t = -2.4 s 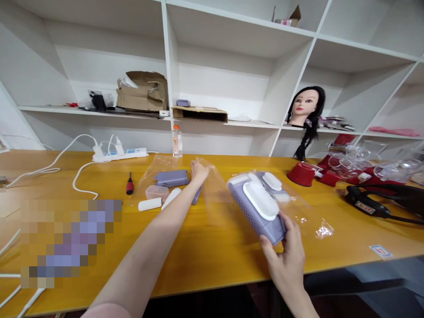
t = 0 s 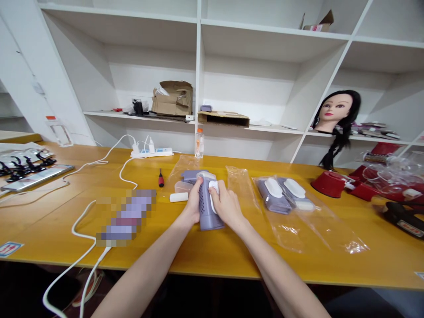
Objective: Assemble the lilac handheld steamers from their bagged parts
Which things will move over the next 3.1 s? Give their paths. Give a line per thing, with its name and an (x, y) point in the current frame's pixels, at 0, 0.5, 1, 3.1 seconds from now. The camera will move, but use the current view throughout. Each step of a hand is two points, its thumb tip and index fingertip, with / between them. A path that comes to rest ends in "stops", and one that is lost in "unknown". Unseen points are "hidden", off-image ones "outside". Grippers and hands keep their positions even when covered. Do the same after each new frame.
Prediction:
lilac steamer body: (209, 205) (210, 201) (206, 196) (188, 191)
white oval cover: (214, 193) (214, 189) (213, 183) (237, 180)
left hand: (203, 177)/(214, 183) (205, 179)/(214, 182) (200, 175)/(212, 176) (177, 170)/(203, 171)
right hand: (212, 188)/(214, 188) (214, 179)/(212, 184) (209, 187)/(218, 172) (239, 171)/(232, 168)

